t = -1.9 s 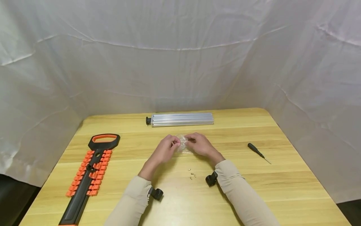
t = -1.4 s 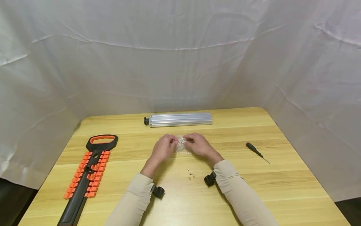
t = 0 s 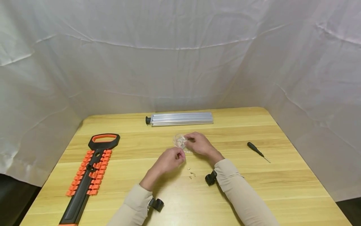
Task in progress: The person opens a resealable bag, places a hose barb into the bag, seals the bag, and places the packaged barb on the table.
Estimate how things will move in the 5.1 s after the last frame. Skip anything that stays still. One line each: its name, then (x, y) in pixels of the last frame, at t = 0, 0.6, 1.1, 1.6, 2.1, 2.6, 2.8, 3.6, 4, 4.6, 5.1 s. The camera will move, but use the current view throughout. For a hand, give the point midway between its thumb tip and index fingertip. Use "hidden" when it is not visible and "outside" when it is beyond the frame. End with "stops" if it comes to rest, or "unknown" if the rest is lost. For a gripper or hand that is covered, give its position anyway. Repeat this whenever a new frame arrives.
left hand: (185, 159) (190, 169) (191, 170) (189, 165) (185, 154) (180, 141) (180, 140) (180, 141) (180, 145) (188, 161) (193, 173)

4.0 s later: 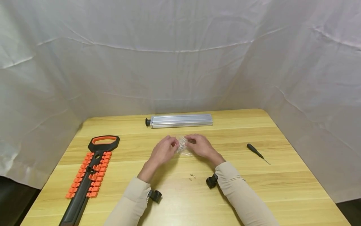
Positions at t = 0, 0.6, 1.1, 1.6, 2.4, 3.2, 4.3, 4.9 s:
left hand: (180, 147) (188, 163) (193, 174) (192, 176) (185, 162) (179, 142) (179, 144) (178, 148)

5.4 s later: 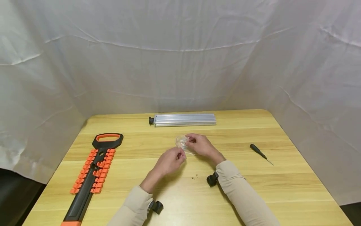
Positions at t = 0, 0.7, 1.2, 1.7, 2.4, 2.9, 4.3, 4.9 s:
left hand: (186, 158) (194, 175) (194, 178) (191, 170) (184, 152) (182, 144) (189, 153) (196, 166)

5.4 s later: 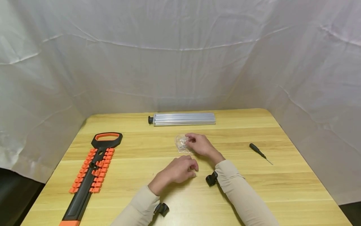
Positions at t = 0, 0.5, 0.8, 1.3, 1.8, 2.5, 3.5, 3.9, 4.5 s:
left hand: (198, 173) (198, 175) (199, 175) (197, 176) (189, 160) (181, 144) (182, 149) stops
right hand: (186, 139) (186, 139) (186, 139) (186, 139) (186, 139) (186, 140) (186, 140) (189, 139) (195, 140)

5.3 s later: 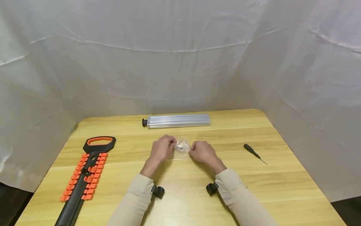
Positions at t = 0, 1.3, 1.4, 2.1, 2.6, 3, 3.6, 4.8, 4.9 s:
left hand: (177, 143) (172, 134) (172, 133) (172, 133) (173, 131) (177, 147) (170, 133) (175, 136) (175, 136)
right hand: (191, 152) (192, 158) (192, 159) (187, 145) (193, 135) (192, 132) (191, 131) (188, 135) (187, 135)

